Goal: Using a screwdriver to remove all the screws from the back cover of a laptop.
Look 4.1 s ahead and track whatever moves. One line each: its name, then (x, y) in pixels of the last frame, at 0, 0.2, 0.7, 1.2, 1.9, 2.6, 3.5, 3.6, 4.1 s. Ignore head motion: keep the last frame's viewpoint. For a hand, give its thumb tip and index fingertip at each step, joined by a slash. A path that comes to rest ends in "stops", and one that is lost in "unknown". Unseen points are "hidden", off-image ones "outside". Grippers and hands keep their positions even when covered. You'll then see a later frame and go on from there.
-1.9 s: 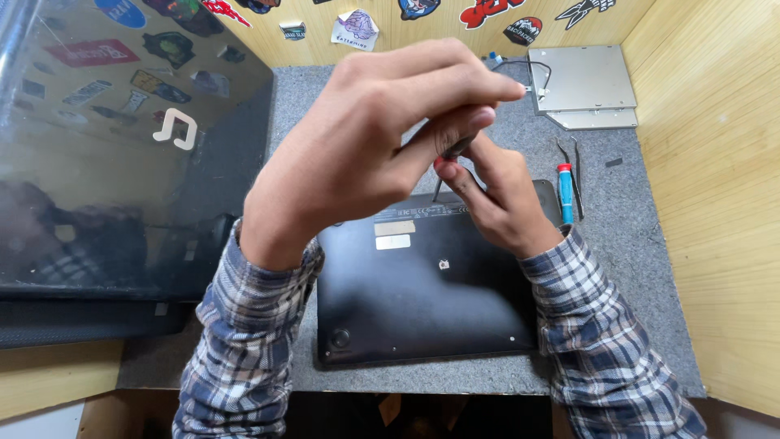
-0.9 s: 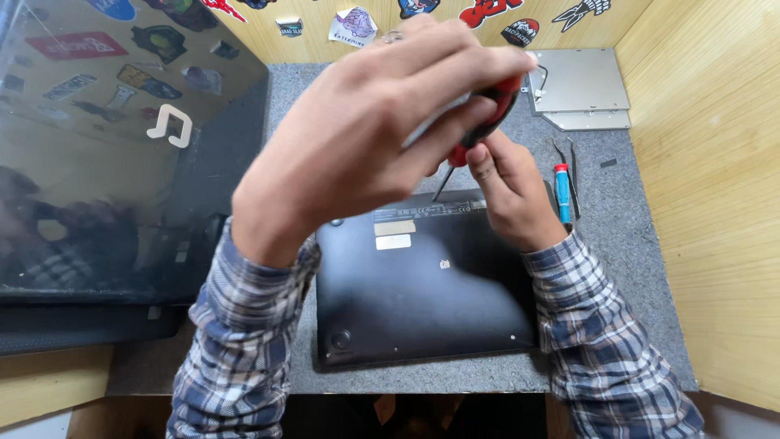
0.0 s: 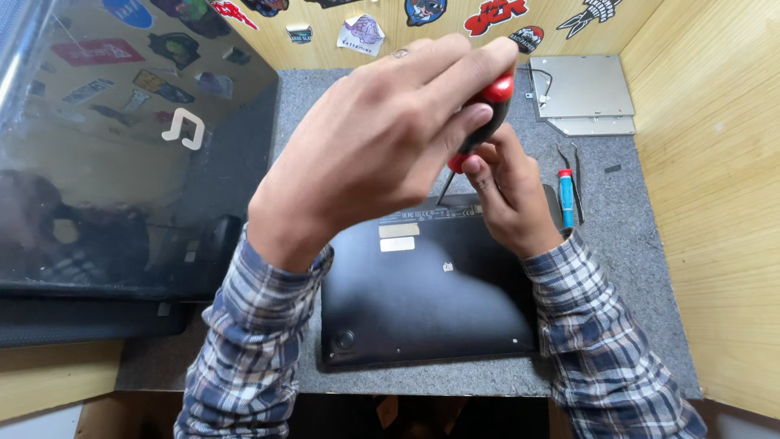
red and black screwdriver: (472, 140) (473, 122) (446, 145) (557, 115) (581, 112) (602, 96) (611, 100) (611, 106) (574, 111)
left hand: (485, 111)/(506, 74) (501, 109)/(497, 73) (468, 142)/(506, 81) (595, 101)/(611, 44) (630, 108)/(662, 35) (613, 109)/(682, 14) (588, 138)/(680, 55) (574, 150)/(682, 56) (646, 108)/(604, 63)
right hand: (472, 165)/(464, 141) (467, 174)/(464, 133) (450, 179)/(440, 180) (549, 149)/(543, 132) (561, 147)/(566, 151) (566, 143)/(558, 149) (582, 148)/(553, 165) (583, 155)/(557, 173) (564, 146)/(548, 158)

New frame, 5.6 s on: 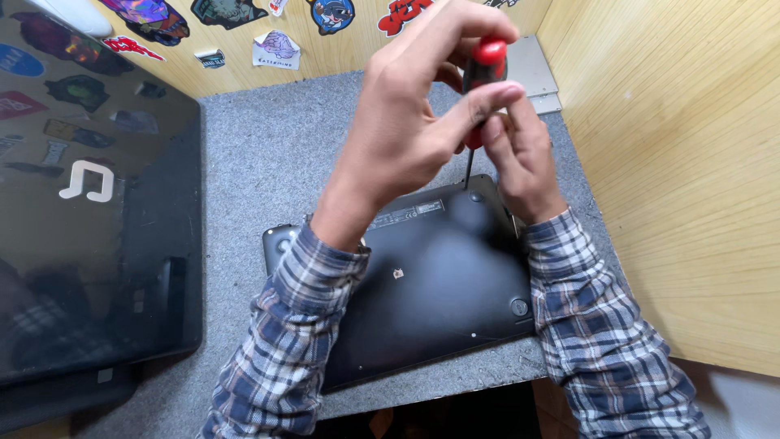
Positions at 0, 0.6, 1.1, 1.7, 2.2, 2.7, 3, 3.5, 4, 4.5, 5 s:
red and black screwdriver: (479, 119) (487, 108) (469, 113) (449, 138) (329, 96) (331, 169) (337, 166) stops
left hand: (519, 93)/(508, 52) (546, 100)/(510, 59) (553, 112)/(458, 88) (475, 157)/(474, 108) (290, 79)/(278, 77) (295, 192)/(293, 166) (302, 191)/(308, 165) stops
right hand: (481, 136)/(477, 113) (485, 136)/(481, 122) (476, 153)/(478, 137) (454, 170)/(441, 151) (470, 126)/(449, 123) (455, 139)/(446, 133) (431, 170)/(425, 155) (443, 163)/(444, 160) (467, 186)/(459, 182) (466, 197)/(457, 189) (471, 196)/(455, 179)

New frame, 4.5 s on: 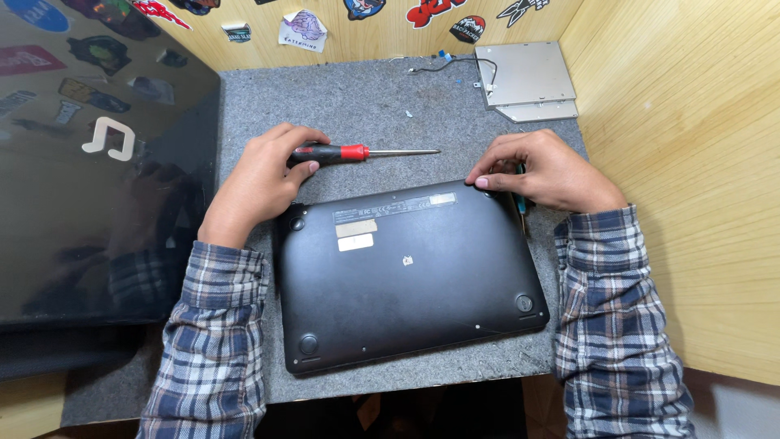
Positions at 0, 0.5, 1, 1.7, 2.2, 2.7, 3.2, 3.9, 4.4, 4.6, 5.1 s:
small blue screwdriver with red cap: (522, 205) (522, 205) (522, 205) (522, 205) (522, 205) (522, 205) (522, 205) (522, 205) (523, 187) (555, 192) outside
left hand: (316, 172)/(327, 145) (318, 171)/(329, 145) (318, 171)/(330, 146) (319, 173)/(330, 146) (318, 173)/(333, 145) (317, 173)/(333, 144) (319, 173)/(332, 143) (313, 229)/(330, 224) (290, 267)/(311, 270) (269, 273)/(300, 278) outside/(451, 423)
right hand: (479, 191)/(471, 182) (485, 191)/(470, 172) (485, 189)/(469, 170) (480, 193)/(470, 175) (484, 192)/(479, 185) (483, 197)/(482, 190) (502, 175)/(494, 170) (529, 185)/(540, 178) (523, 197)/(534, 202) (553, 197)/(555, 198) (480, 372)/(480, 346)

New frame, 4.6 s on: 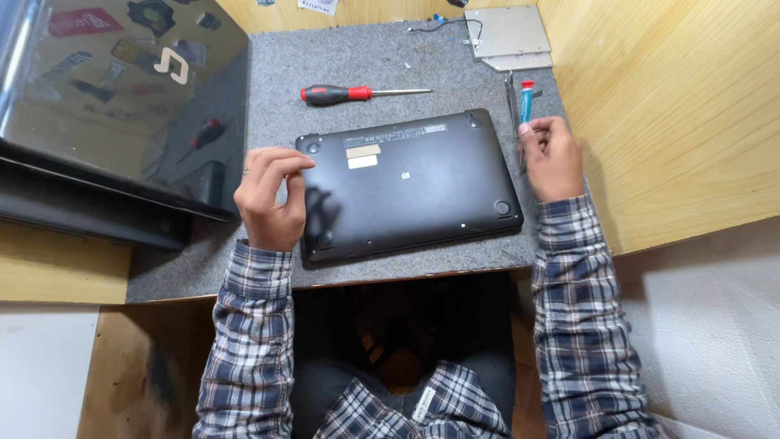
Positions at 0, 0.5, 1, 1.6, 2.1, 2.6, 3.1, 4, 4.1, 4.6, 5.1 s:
small blue screwdriver with red cap: (525, 119) (399, 267) (429, 280) (439, 281) (439, 283) (438, 276) (454, 270) (483, 265) (486, 264) (473, 235) (489, 259)
left hand: (294, 167)/(319, 168) (429, 279)/(434, 266) (430, 316)/(441, 302) (437, 317)/(441, 309) (440, 313)/(447, 306) (451, 298)/(446, 287) (463, 295)/(459, 287) (484, 289)/(492, 292) (488, 292)/(491, 291) (471, 250)/(475, 242) (485, 280)/(493, 278)
right hand: (528, 133)/(531, 136) (460, 246)/(460, 226) (475, 238)/(475, 209) (474, 238)/(476, 210) (474, 237)/(475, 210) (478, 236)/(487, 196) (492, 224)/(505, 178) (499, 235)/(504, 190) (499, 233)/(505, 190) (499, 227)/(510, 199) (499, 225)/(512, 204)

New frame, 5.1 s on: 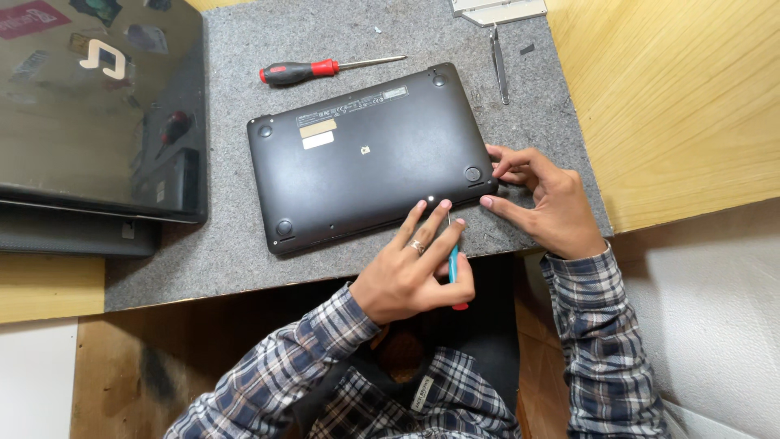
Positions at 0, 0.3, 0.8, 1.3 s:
small blue screwdriver with red cap: (453, 256) (455, 258) (446, 239) (439, 231)
black laptop back cover: (367, 156) (367, 156) (362, 154) (356, 139)
left hand: (459, 274)/(471, 270) (456, 273)/(467, 270) (449, 257)/(461, 243) (440, 251)/(456, 243)
right hand: (483, 207)/(496, 181) (480, 207)/(494, 182) (470, 206)/(476, 157) (478, 191)/(480, 148)

